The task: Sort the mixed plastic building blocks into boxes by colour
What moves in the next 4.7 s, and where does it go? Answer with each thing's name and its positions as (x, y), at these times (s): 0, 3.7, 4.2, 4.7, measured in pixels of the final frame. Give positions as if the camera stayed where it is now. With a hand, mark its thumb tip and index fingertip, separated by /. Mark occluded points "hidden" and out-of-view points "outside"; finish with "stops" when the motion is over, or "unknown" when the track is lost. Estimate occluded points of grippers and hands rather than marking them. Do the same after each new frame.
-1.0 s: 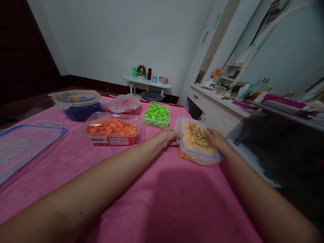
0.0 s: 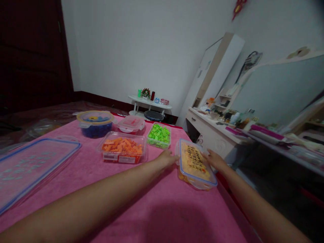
blue-rimmed lid with black writing: (30, 167) (159, 132) (153, 131) (153, 131)
clear plastic lid: (124, 143) (125, 145) (128, 144) (130, 147)
left hand: (180, 157)/(178, 156) (108, 143)/(109, 133) (110, 143)/(114, 132) (113, 147)/(117, 135)
right hand: (201, 151)/(203, 149) (166, 130)/(169, 128) (142, 146)/(142, 143) unknown

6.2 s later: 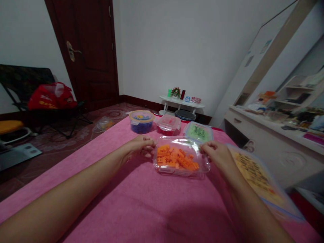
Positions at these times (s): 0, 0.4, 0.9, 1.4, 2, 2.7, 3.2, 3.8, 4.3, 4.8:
clear labelled box for orange blocks: (179, 163) (179, 163) (179, 163) (176, 160) (178, 145) (183, 141) (200, 140) (205, 130) (185, 128) (172, 132)
clear plastic lid: (181, 150) (177, 133) (149, 123) (110, 159) (109, 149) stops
bunch of orange building blocks: (177, 159) (177, 159) (177, 159) (176, 156) (175, 154) (178, 169) (178, 169) (181, 177) stops
left hand: (159, 143)/(157, 146) (150, 121)/(158, 126) (119, 125)/(121, 118) (107, 174)/(115, 165) (159, 135)/(164, 133) (155, 134)/(171, 140) (174, 148)/(177, 142) (175, 150)/(180, 148) (170, 135)/(167, 126) (158, 131)/(158, 134)
right hand: (202, 146)/(204, 151) (205, 135)/(204, 137) (192, 142)/(191, 144) (189, 156)/(189, 160) (189, 158)/(195, 141) (200, 158)/(202, 136) (217, 155)/(217, 132) (223, 137)/(227, 120) (203, 136)/(200, 132) (253, 204)/(261, 169)

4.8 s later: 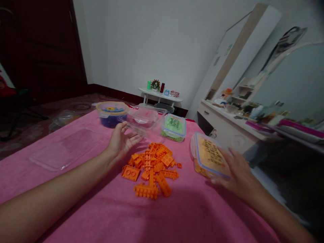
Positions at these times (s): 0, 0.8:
large blue-rimmed lid with black writing and red stamp: (211, 155) (203, 132)
clear box for yellow blocks: (209, 164) (201, 139)
clear labelled box for orange blocks: (144, 124) (156, 138)
bunch of yellow building blocks: (210, 159) (202, 136)
left hand: (129, 123)/(130, 126) (141, 128)/(144, 126)
right hand: (210, 176)/(217, 148) (202, 147)/(204, 135)

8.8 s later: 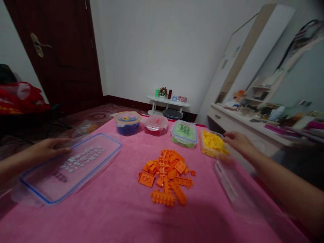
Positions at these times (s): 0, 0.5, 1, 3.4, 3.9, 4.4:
clear box for yellow blocks: (214, 145) (219, 136) (225, 127) hidden (217, 145) hidden
bunch of yellow building blocks: (214, 142) (219, 134) (225, 125) (147, 173) stops

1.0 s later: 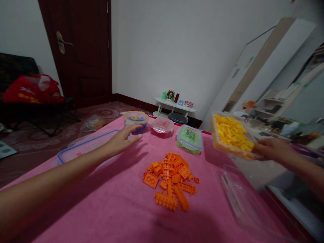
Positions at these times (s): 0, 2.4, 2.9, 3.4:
clear box for yellow blocks: (233, 137) hidden (222, 154) hidden
bunch of yellow building blocks: (233, 134) (151, 173) stops
left hand: (143, 135)/(144, 126) (140, 134)/(148, 135) stops

